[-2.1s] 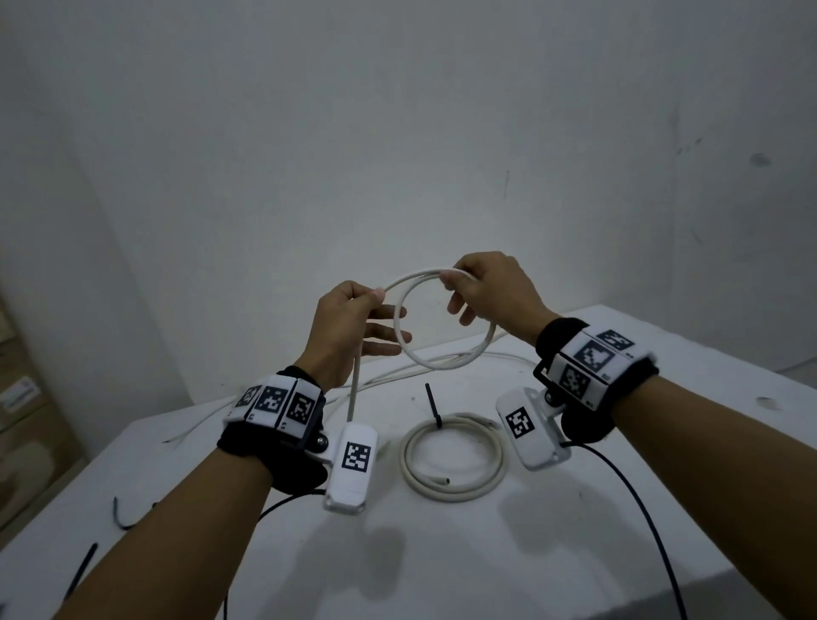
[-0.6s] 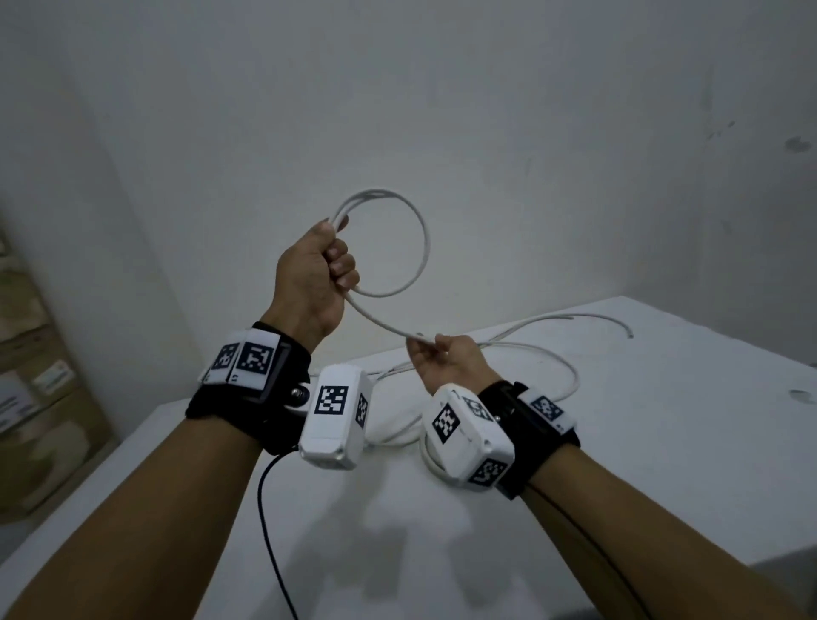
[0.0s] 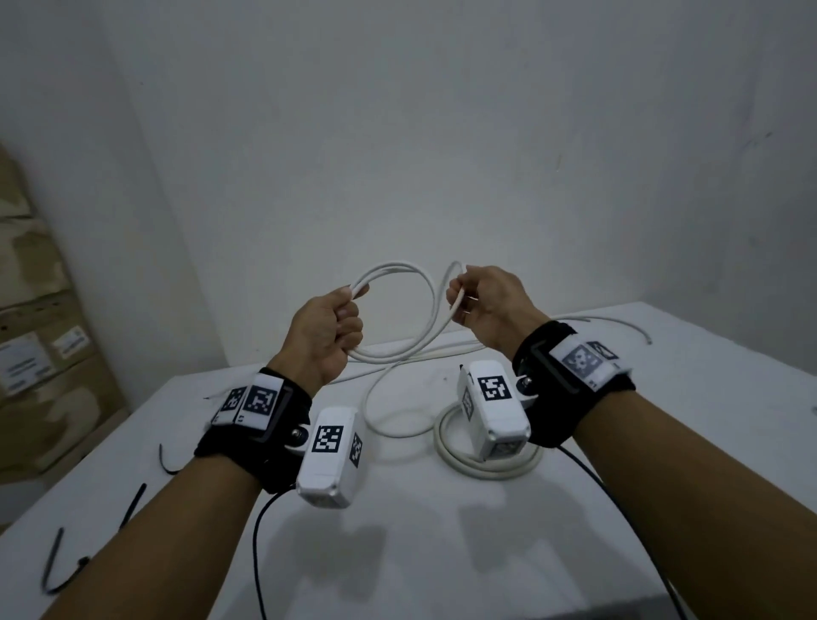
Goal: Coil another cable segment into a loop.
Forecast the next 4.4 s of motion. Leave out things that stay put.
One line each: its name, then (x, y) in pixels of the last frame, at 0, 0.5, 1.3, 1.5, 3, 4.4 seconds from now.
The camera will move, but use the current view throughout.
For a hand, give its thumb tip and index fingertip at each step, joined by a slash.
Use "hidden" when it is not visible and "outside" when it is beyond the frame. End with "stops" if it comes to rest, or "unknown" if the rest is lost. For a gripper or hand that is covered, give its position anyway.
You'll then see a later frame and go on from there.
white cable segment: (402, 326) (426, 338) (447, 341) (448, 349) (445, 338) (462, 348)
left hand: (349, 294)/(367, 293) (383, 303)/(404, 306) (417, 294)/(425, 311) (425, 294)/(431, 312) (408, 306)/(409, 308) (417, 321)/(425, 329)
right hand: (459, 280)/(457, 276) (467, 294)/(447, 295) (465, 286)/(457, 294) (434, 310)/(457, 318) (463, 281)/(463, 278) (474, 280)/(462, 283)

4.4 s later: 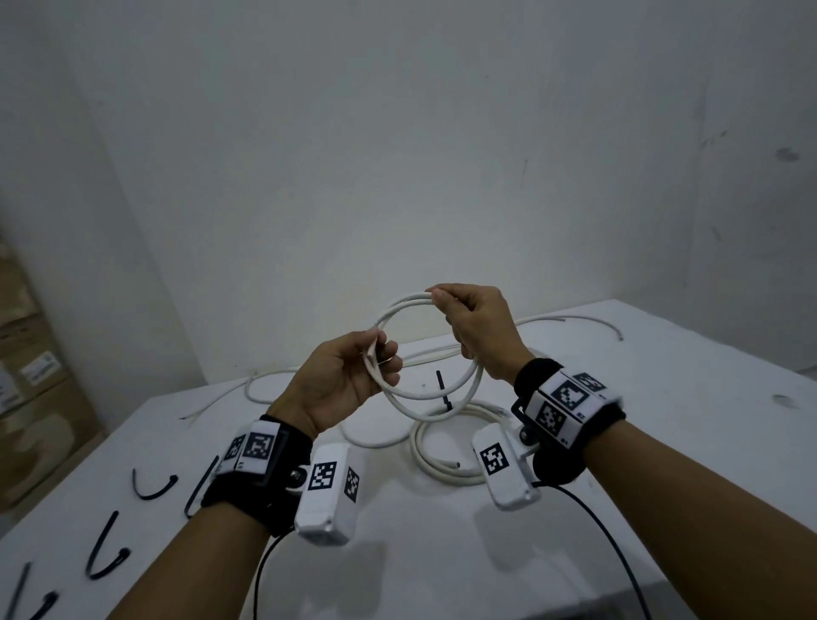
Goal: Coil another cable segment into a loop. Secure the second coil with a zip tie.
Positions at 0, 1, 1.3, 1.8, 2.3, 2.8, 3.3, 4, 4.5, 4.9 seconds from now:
white cable segment: (425, 357) (430, 389) (424, 377) (423, 376) (426, 379) (414, 388) (338, 418) (87, 509) (80, 510) (211, 448)
black zip tie: (198, 490) (198, 490) (198, 490) (198, 490) (198, 490) (198, 490) (198, 490) (198, 490) (192, 501) (296, 385)
left hand: (379, 333)/(388, 340) (400, 340)/(411, 353) (383, 325)/(392, 346) (374, 334)/(386, 360) (375, 332)/(379, 364) (375, 329)/(381, 360) (317, 356)/(302, 364) (72, 436)/(43, 444) (65, 436)/(37, 445) (192, 385)/(174, 394)
right hand: (435, 289)/(424, 292) (418, 326)/(406, 330) (409, 326)/(409, 333) (430, 315)/(412, 321) (434, 324)/(417, 327) (430, 315)/(425, 322) (356, 362)/(355, 358) (219, 484)/(218, 489) (204, 508)/(211, 508) (316, 374)/(325, 391)

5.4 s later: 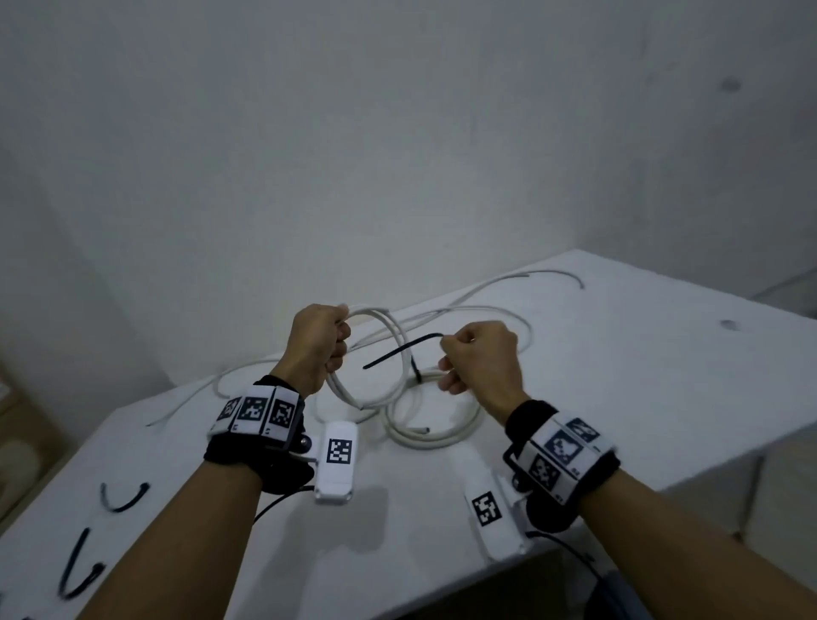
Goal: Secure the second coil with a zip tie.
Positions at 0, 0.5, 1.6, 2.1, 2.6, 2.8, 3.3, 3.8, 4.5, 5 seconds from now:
white cable segment: (368, 359) (431, 362) (430, 376) (429, 377) (429, 379) (428, 380) (431, 382) (448, 399) (468, 403) (460, 408)
black zip tie: (408, 345) (409, 303) (431, 325) (432, 335) (447, 331) (450, 332) (451, 342) (458, 329) (474, 319) (458, 310)
left hand: (343, 311)/(336, 317) (418, 307)/(408, 320) (428, 320)/(439, 325) (426, 318)/(438, 316) (431, 321)/(446, 324) (433, 320)/(447, 323) (447, 321)/(463, 333) (464, 327)/(459, 338) (483, 333)/(489, 355) (464, 330)/(464, 348)
right hand: (449, 341)/(449, 360) (437, 352)/(430, 348) (452, 309)/(444, 307) (455, 306)/(443, 308) (457, 308)/(449, 300) (461, 310)/(449, 306) (457, 314)/(459, 321) (461, 284)/(466, 290) (464, 251)/(478, 257) (455, 246)/(462, 255)

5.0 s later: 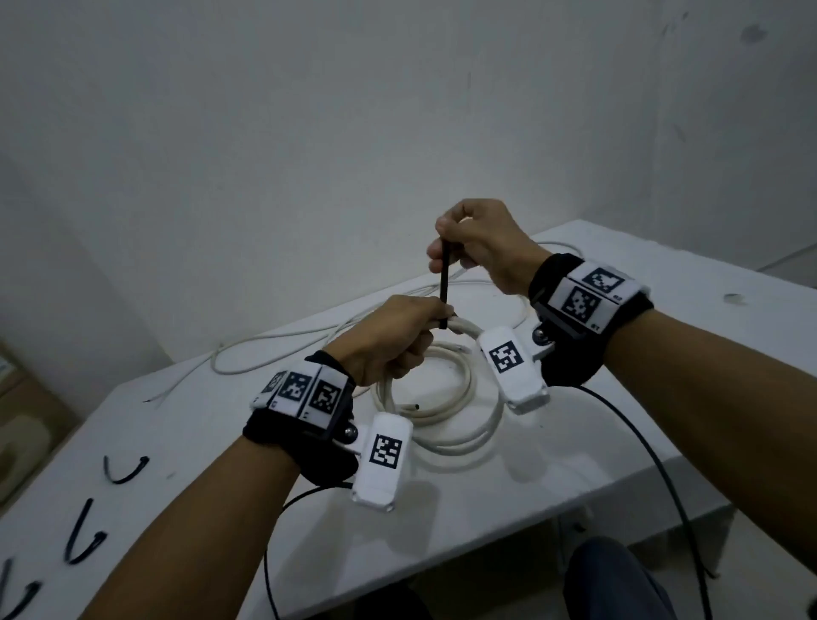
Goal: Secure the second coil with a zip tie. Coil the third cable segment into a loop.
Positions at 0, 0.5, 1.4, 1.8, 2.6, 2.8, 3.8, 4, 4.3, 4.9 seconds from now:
white cable segment: (443, 386) (426, 368) (421, 381) (423, 379) stops
black zip tie: (444, 285) (393, 281) (412, 327) stops
white cable segment: (364, 316) (364, 316) (364, 316) (364, 316) (364, 316) (364, 316) (395, 254) (362, 209) (290, 147) (179, 195)
left hand: (447, 307)/(446, 325) (399, 297)/(387, 317) (382, 362)/(383, 354) (432, 400)/(428, 377) (423, 357)/(415, 363) (411, 321)/(404, 333) (402, 279)/(393, 266) (375, 246)/(353, 212) (293, 173)/(289, 201) (220, 218)/(223, 241)
right hand: (439, 219)/(445, 227) (435, 318)/(418, 307) (446, 342)/(432, 339) (445, 345)/(437, 337) (458, 329)/(463, 334) (456, 311)/(462, 316) (464, 252)/(461, 256) (428, 210)/(426, 213) (382, 156)/(383, 151) (387, 273)/(393, 286)

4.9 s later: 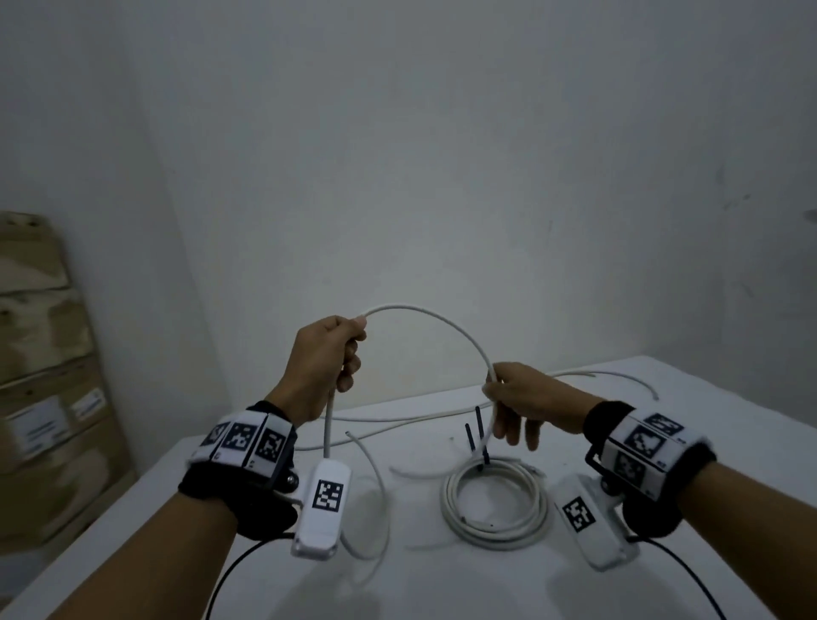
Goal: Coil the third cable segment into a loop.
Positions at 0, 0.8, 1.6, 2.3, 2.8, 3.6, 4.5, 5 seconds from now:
white cable segment: (377, 311) (374, 401) (370, 406) (371, 416) (386, 420) (358, 433) (396, 439) (401, 440)
left hand: (363, 318)/(362, 337) (347, 350)/(361, 356) (339, 350)/(353, 357) (343, 354)/(351, 370) (364, 365)/(359, 380) (317, 385)/(314, 394) (362, 390)/(364, 411) (381, 399)/(371, 377)
right hand: (486, 386)/(490, 398) (407, 425)/(404, 429) (397, 433)/(393, 436) (362, 449)/(346, 448) (360, 443)/(343, 440) (392, 456)/(391, 434) (434, 408)/(418, 399) (441, 409)/(428, 399)

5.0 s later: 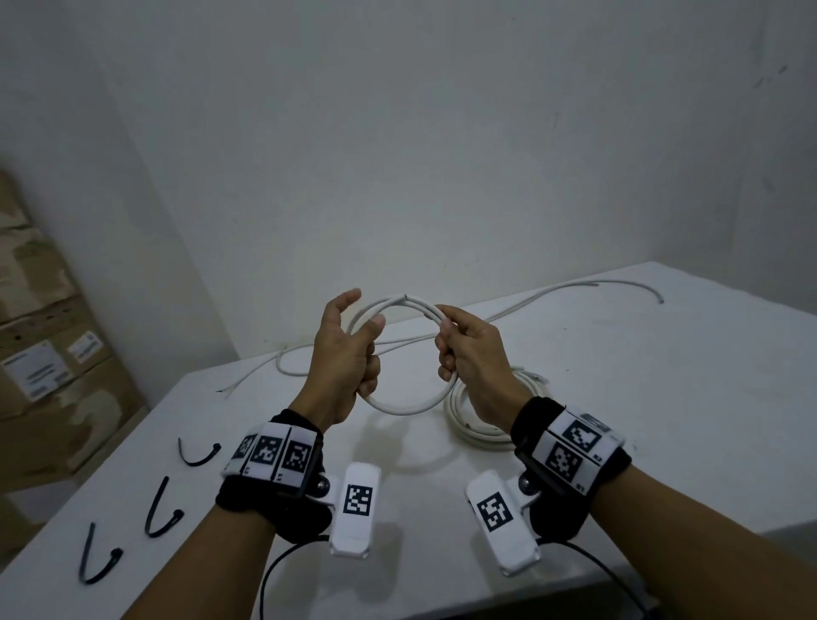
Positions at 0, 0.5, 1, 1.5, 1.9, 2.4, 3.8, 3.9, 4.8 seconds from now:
white cable segment: (402, 354) (406, 361) (417, 367) (417, 376) (411, 372) (362, 346) (379, 356) (377, 355) (390, 357)
left hand: (377, 315)/(365, 293) (376, 310)/(380, 326) (387, 316)/(386, 335) (386, 323)/(379, 345) (370, 310)/(379, 337) (312, 304)/(326, 325) (324, 319)/(343, 340) (322, 317)/(341, 337) (329, 323)/(349, 343)
right hand: (442, 321)/(428, 311) (438, 322)/(425, 321) (405, 308)/(399, 301) (411, 305)/(404, 316) (406, 305)/(403, 308) (410, 375)/(411, 379) (421, 349)/(416, 350) (416, 356)/(413, 348) (444, 347)/(436, 352)

